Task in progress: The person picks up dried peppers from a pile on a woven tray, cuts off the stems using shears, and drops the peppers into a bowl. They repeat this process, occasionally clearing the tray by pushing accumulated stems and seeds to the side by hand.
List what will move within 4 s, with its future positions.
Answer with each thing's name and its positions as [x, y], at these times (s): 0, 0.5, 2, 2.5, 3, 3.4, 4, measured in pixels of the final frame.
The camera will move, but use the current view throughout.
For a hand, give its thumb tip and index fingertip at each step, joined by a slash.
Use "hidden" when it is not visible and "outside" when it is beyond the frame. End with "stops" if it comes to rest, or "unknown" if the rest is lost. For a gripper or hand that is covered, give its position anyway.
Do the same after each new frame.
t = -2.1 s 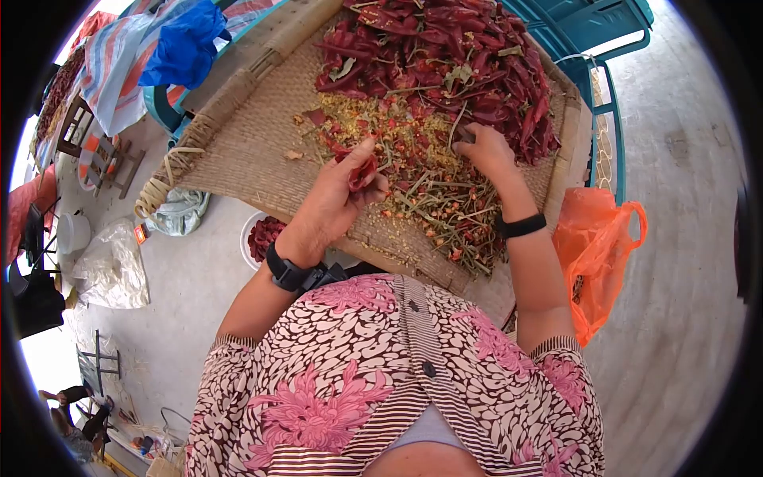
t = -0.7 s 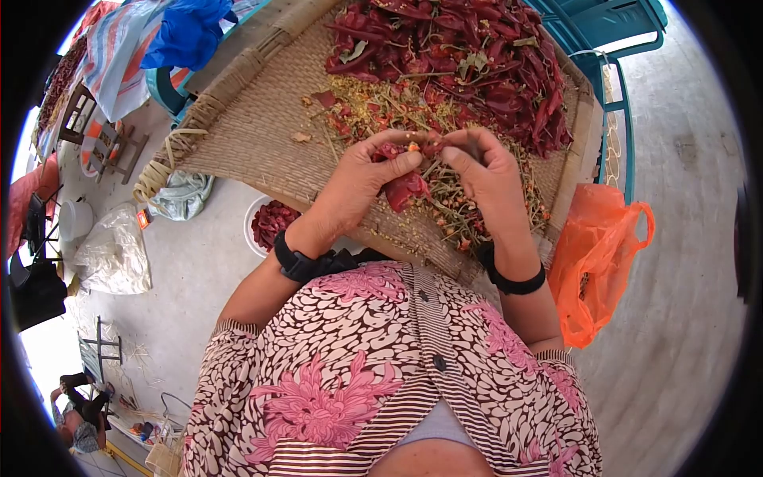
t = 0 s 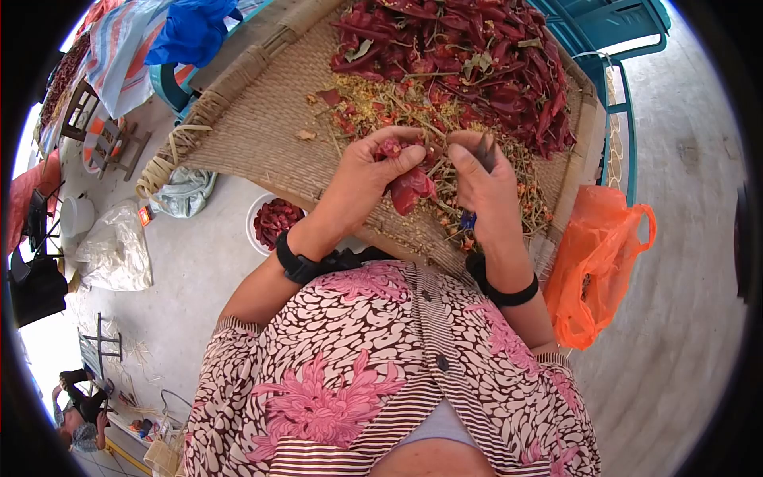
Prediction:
small blue-handled shears: [479, 176] [471, 173] [476, 182] [458, 201] [489, 153] [519, 190] [532, 186]
handful of dried red peppers: [405, 178] [403, 182] [393, 203] [367, 220] [248, 261] [261, 237] hidden
left hand: [422, 149]/[424, 136] [415, 151]/[413, 145] [422, 177]/[414, 178] [411, 202]/[406, 196] [282, 250]/[284, 247] [265, 237]/[261, 232] [254, 236]/[259, 241]
right hand: [456, 149]/[452, 142] [433, 168]/[442, 157] [443, 163]/[444, 159] [446, 154]/[440, 157] [465, 144]/[473, 135] [498, 169]/[498, 163] [509, 170]/[506, 164]

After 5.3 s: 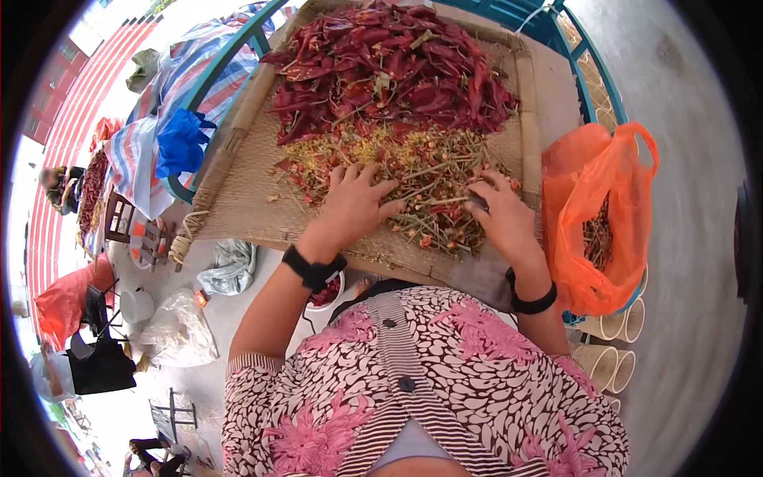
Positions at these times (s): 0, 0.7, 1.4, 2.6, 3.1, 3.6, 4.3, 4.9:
small blue-handled shears: [478, 200] [476, 207] [493, 202] [495, 206] [480, 198] [463, 191] [496, 235] [477, 234]
handful of dried red pepper pieces: hidden hidden hidden hidden [434, 186] [430, 207] [402, 196] [440, 217]
left hand: [397, 205]/[392, 180] [421, 217]/[427, 191] [386, 226]/[389, 206] [432, 215]/[428, 202] [435, 196]/[435, 193] [408, 172]/[436, 190] [403, 185]/[416, 184] [447, 221]/[451, 204]
right hand: [471, 206]/[474, 190] [469, 209]/[470, 187] [487, 204]/[490, 191] [485, 202]/[487, 190] [453, 199]/[456, 183] [440, 193]/[435, 186] [493, 240]/[495, 229] [481, 237]/[479, 220]

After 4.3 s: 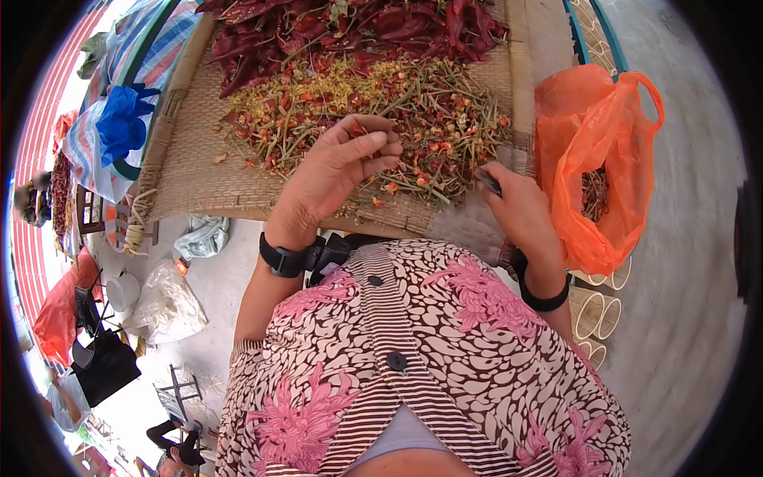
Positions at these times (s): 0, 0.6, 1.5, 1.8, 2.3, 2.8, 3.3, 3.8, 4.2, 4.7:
small blue-handled shears: [490, 182] [466, 180] [436, 152] [369, 120] [420, 143] [397, 111] [409, 110] [372, 105] [366, 94] [303, 122]
handful of dried red pepper pieces: [372, 141] [422, 163] [327, 156] [313, 172] hidden hidden hidden [273, 129] [231, 148] [227, 169]
pile of pepper stems and seeds: [372, 119] [372, 119] [344, 117] [319, 125] [318, 129] [339, 126] [339, 126] [328, 129] [316, 137] [323, 129]
left hand: [373, 127]/[390, 124] [430, 167]/[435, 146] [322, 156]/[322, 128] [302, 180]/[313, 159] [310, 126]/[313, 114] [315, 127]/[319, 120] [327, 131]/[328, 128] [283, 127]/[279, 124] [246, 134]/[250, 144] [248, 154]/[248, 153]
right hand: [486, 188]/[488, 176] [471, 184]/[468, 163] [450, 158]/[433, 139] [384, 126]/[367, 112] [431, 148]/[412, 132] [403, 119]/[400, 107] [425, 122]/[422, 108] [380, 113]/[380, 100] [362, 102]/[369, 94] [312, 131]/[309, 115]

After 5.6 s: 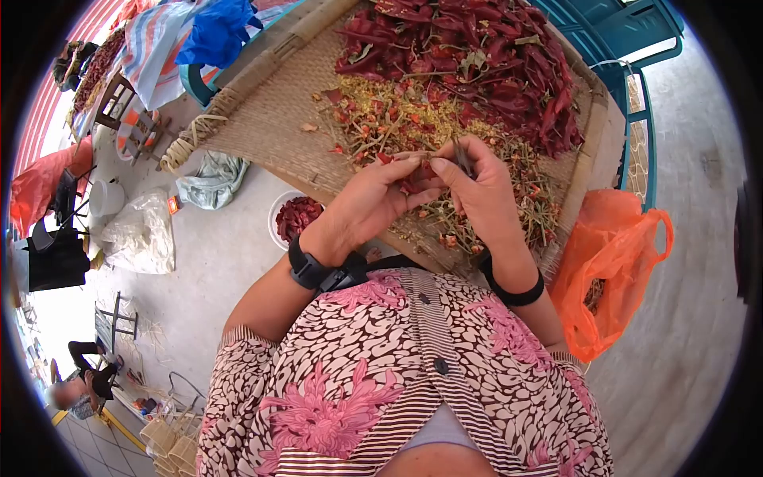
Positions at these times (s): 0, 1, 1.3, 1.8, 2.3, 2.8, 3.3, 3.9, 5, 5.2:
small blue-handled shears: [464, 165] [465, 169] [454, 193] [477, 183] [468, 111] [482, 162] [479, 158] [490, 204] [489, 134] [507, 142]
handful of dried red pepper pieces: [408, 174] [386, 168] [387, 166] [389, 163] [389, 163] [388, 150] [431, 167] [442, 194] [389, 149] [391, 146]
left hand: [410, 160]/[432, 158] [410, 160]/[419, 160] [409, 164]/[414, 164] [405, 156]/[415, 148] [396, 147]/[398, 153] [416, 138]/[429, 133] [443, 172]/[446, 167] [456, 207]/[456, 202] [405, 139]/[401, 147] [414, 138]/[421, 139]
right hand: [436, 164]/[440, 161] [436, 164]/[439, 158] [445, 163]/[440, 162] [467, 190]/[464, 177] [466, 117]/[475, 104] [461, 141]/[456, 138] [452, 156]/[450, 157] [470, 178]/[467, 184] [488, 140]/[491, 133] [493, 143]/[497, 137]

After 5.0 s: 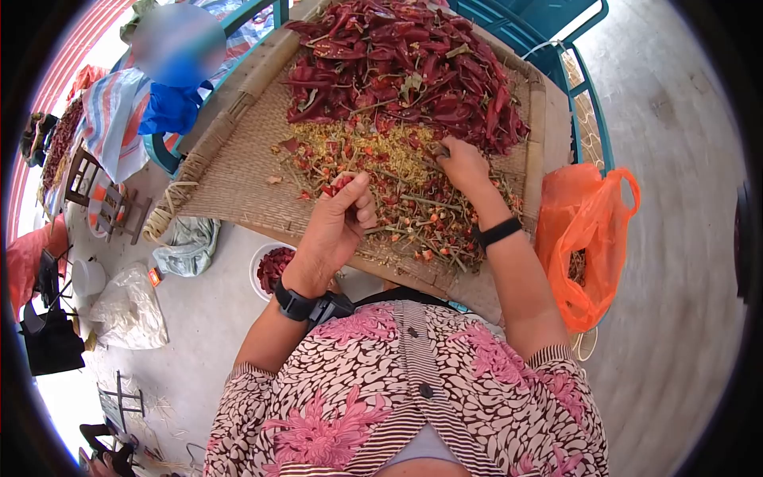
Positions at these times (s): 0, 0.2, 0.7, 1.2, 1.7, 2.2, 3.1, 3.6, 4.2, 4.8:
small blue-handled shears: [441, 150] [460, 153] [477, 167] [473, 180] [389, 164] [427, 169] [397, 137] [425, 170] [416, 210] [437, 198]
handful of dried red pepper pieces: [347, 188] [348, 186] [387, 181] [298, 172] [310, 182] [348, 176] [356, 184] [354, 177] [353, 182] [363, 190]
left hand: [360, 175]/[358, 184] [368, 173]/[375, 172] [405, 172]/[412, 170] [312, 160]/[318, 151] [323, 171]/[327, 165] [365, 170]/[374, 166] [368, 179]/[385, 168] [372, 175]/[381, 167] [370, 174]/[377, 170] [386, 190]/[391, 184]
right hand: [442, 156]/[444, 149] [447, 158]/[450, 151] [446, 164]/[446, 159] [471, 187]/[473, 176] [392, 168]/[394, 159] [398, 153]/[400, 160] [405, 142]/[392, 124] [398, 175]/[390, 166] [396, 187]/[392, 181] [406, 186]/[409, 184]

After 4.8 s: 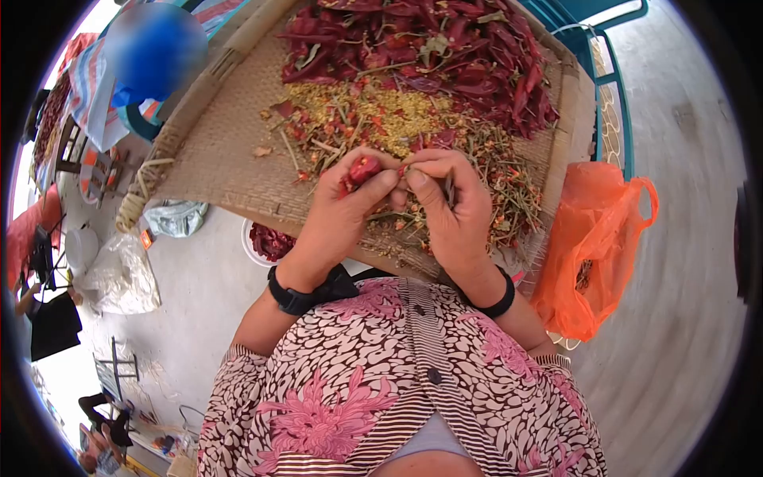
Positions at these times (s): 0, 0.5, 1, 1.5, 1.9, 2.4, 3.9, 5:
small blue-handled shears: [449, 191] [481, 148] [471, 157] [494, 207] [489, 193] [502, 161] [465, 182] [445, 145]
handful of dried red pepper pieces: [362, 172] [337, 176] [347, 180] [391, 177] [391, 180] [307, 155] [388, 186] [264, 193]
broad dried red pepper: hidden [437, 144] [437, 151] [448, 154] [434, 188] hidden hidden hidden
slender dried red pepper: hidden hidden hidden hidden hidden [458, 151] [412, 210] [285, 226]
left hand: [389, 174]/[396, 167] [367, 179]/[369, 170] [378, 182]/[379, 171] [420, 181]/[423, 171] [419, 175]/[426, 167] [336, 146]/[343, 131] [423, 193]/[418, 189] [269, 183]/[281, 192]
right hand: [414, 174]/[418, 170] [476, 154]/[476, 139] [466, 157]/[471, 147] [472, 185]/[470, 184] [468, 164]/[456, 160] [481, 127]/[476, 120] [430, 165]/[430, 163] [444, 154]/[434, 133]

